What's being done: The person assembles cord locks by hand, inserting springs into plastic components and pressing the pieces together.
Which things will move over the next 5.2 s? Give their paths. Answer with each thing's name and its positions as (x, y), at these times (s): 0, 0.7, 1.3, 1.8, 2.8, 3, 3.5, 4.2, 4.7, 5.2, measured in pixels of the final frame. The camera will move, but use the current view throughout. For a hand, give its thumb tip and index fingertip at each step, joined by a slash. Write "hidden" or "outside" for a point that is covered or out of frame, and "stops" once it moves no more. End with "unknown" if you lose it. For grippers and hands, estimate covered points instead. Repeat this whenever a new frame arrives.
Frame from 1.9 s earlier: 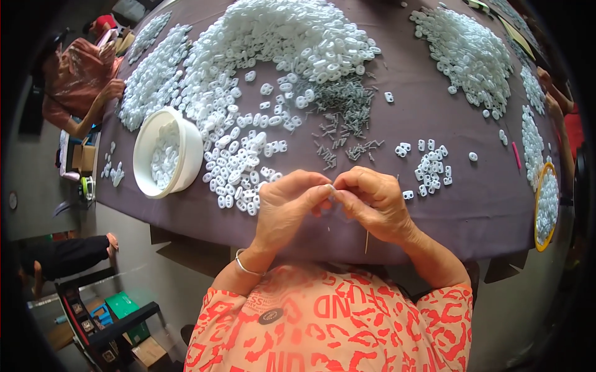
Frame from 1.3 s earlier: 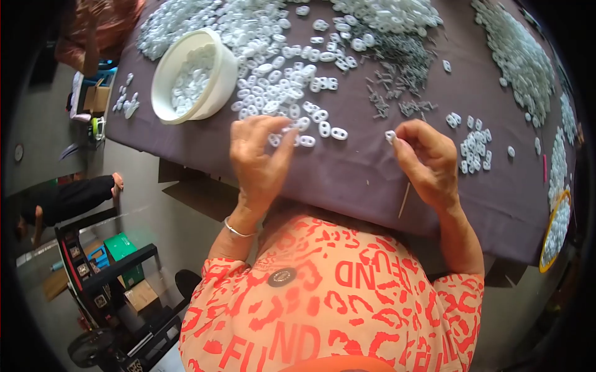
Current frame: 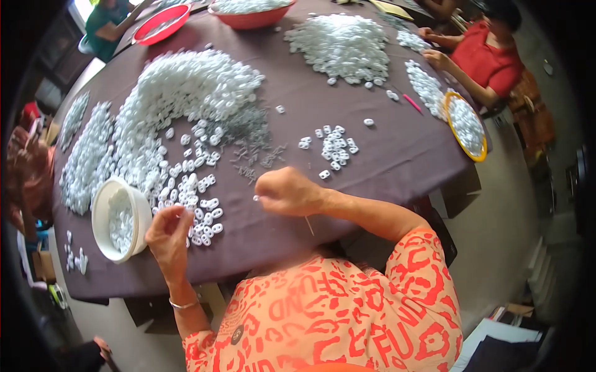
white plastic cord lock plunger: (256, 198) (243, 191) (250, 187) (261, 184) (257, 173) (292, 162) (294, 163) (249, 188) (254, 192) (254, 185)
white oval cord lock housing: hidden hidden (246, 214) (247, 206) (255, 202) stops
left hand: (188, 215)/(182, 209) (236, 217)/(238, 210) (243, 219)/(241, 213) (241, 207)/(242, 199) (248, 188)/(243, 183) (245, 187)/(242, 185) (233, 191)/(227, 185) (242, 199)/(235, 188) (247, 200)/(238, 191) (239, 193)/(238, 189)
right hand: (262, 198)/(260, 193) (250, 193)/(252, 190) (257, 190)/(257, 185) (264, 184)/(263, 183) (268, 175)/(269, 170) (301, 166)/(304, 162) (305, 166)/(306, 162) (255, 190)/(253, 188) (259, 192)/(258, 192) (257, 184)/(256, 188)

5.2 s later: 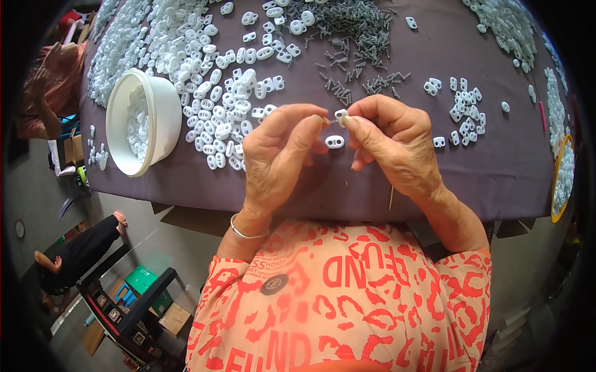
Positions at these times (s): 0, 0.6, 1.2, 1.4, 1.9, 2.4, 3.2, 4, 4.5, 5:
white plastic cord lock plunger: (342, 116) (341, 118) (349, 104) (350, 101) (337, 111) (348, 118) (400, 79) (371, 116) (358, 116) (352, 123)
white oval cord lock housing: (334, 141) (334, 141) (334, 141) (335, 140) (327, 137) (325, 128) hidden (341, 125) stops
small metal spring: (332, 122) (336, 122) (340, 110) (340, 107) (330, 119) (339, 125) (393, 84) (361, 123) (349, 122) hidden
left hand: (314, 121)/(316, 112) (333, 125)/(333, 124) (302, 123)/(301, 119) (321, 143)/(317, 130) (322, 140)/(316, 132) (316, 130)/(318, 113) (321, 140)/(329, 131) (323, 119)/(330, 109) (324, 124)/(329, 115) (331, 129)/(334, 120)
right hand: (348, 119)/(343, 120) (348, 121)/(345, 122) (356, 108)/(350, 109) (358, 107)/(353, 106) (349, 117)/(341, 119) (356, 122)/(353, 124) (413, 85)/(416, 86) (381, 121)/(375, 119) (366, 123)/(365, 120) (361, 128)/(359, 127)

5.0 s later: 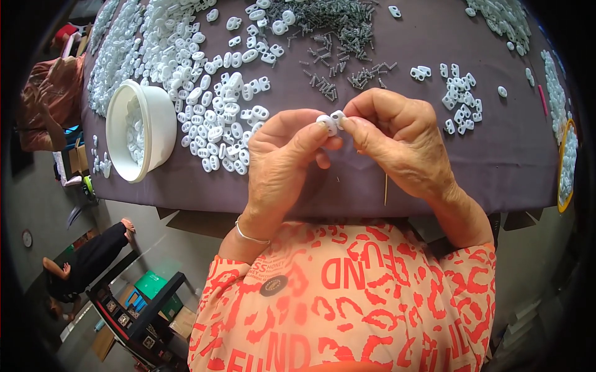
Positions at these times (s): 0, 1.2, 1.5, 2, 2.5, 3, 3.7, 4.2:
white plastic cord lock plunger: (338, 118) (337, 124) (336, 121) (334, 117) (344, 131) (340, 140) (334, 136) (326, 130)
white oval cord lock housing: (327, 125) (327, 125) (328, 121) (330, 121) (342, 133) (338, 141) (331, 138) (322, 133)
left hand: (316, 125)/(320, 116) (322, 131)/(320, 122) (324, 128)/(323, 120) (311, 119)/(319, 113) (322, 123)/(331, 121) (325, 134)/(336, 139) (322, 134)/(331, 136) (306, 130)/(320, 133)
right hand: (347, 122)/(346, 122) (346, 126)/(348, 130) (346, 125)/(346, 127) (343, 137)/(344, 110) (348, 141)/(355, 128) (343, 147)/(345, 133) (338, 147)/(340, 134) (325, 150)/(322, 117)

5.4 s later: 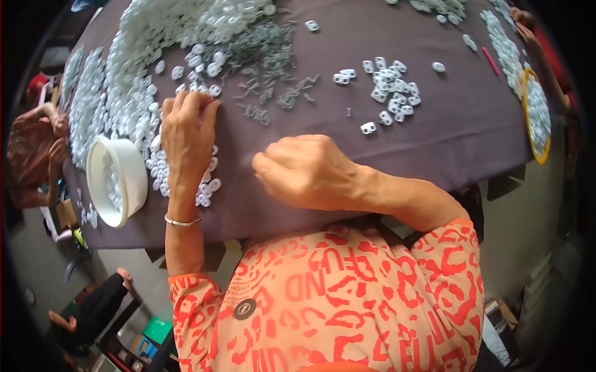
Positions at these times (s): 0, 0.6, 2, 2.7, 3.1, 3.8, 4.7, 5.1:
white plastic cord lock plunger: (341, 79) hidden hidden (280, 144) (284, 144) (281, 143) (276, 143) (282, 136)
left hand: (215, 103)/(208, 104) (250, 138)/(249, 131) (256, 152)/(251, 148) (270, 155)/(259, 138) (271, 151)/(259, 137) unknown
right hand: (270, 170)/(269, 165) (330, 71)/(326, 60) (346, 75)/(350, 69) (286, 142)/(283, 139) (290, 143)/(292, 142) (286, 140)/(288, 140) (281, 142)/(281, 145) (285, 132)/(285, 136)

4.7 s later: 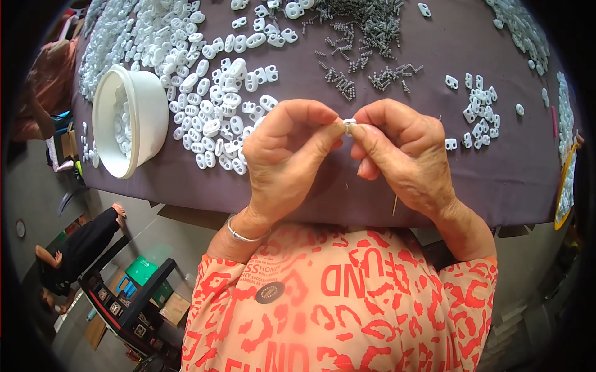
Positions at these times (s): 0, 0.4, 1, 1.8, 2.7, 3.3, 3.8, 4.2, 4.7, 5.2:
white plastic cord lock plunger: (349, 125) (359, 119) (354, 122) (356, 114) (370, 101) (370, 109) (365, 115) stops
left hand: (336, 130)/(329, 113) (329, 120)/(328, 101) (337, 126)/(337, 120) (330, 113)/(340, 113) (343, 122)/(346, 115) (330, 109)/(334, 100) (333, 113)/(339, 100) (339, 114)/(341, 99) (344, 118)/(340, 102) (349, 121)/(342, 104)
right hand: (357, 126)/(352, 128) (366, 116)/(360, 119) (363, 121)/(359, 121) (363, 114)/(356, 114) (377, 103)/(372, 103) (379, 110)/(373, 110) (375, 117)/(370, 111) (376, 117)/(371, 111) (373, 119)/(369, 113) (375, 118)/(373, 117)

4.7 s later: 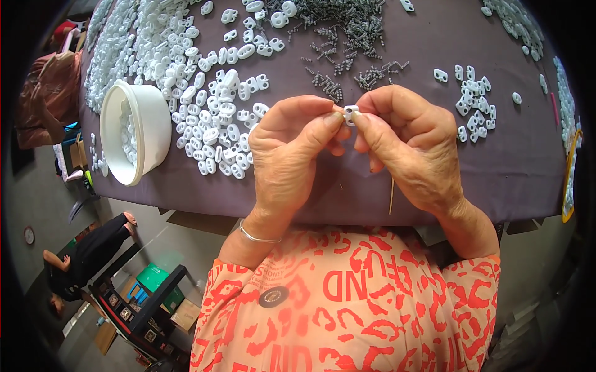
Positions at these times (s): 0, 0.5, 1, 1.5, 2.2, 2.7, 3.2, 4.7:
white plastic cord lock plunger: (351, 114) (352, 116) (351, 111) (351, 108) (350, 100) (357, 104) (101, 177) hidden
left hand: (330, 118)/(325, 104) (335, 121)/(328, 106) (335, 117)/(330, 101) (335, 109)/(333, 95) (338, 110)/(338, 100) (349, 118)/(341, 113) (98, 182)/(100, 183) (309, 164)/(303, 157)
right hand: (358, 117)/(355, 112) (361, 116)/(360, 116) (360, 110)/(358, 107) (360, 106)/(358, 106) (357, 105)/(353, 104) (368, 111)/(358, 99) (420, 62)/(409, 51) (352, 141)/(346, 134)

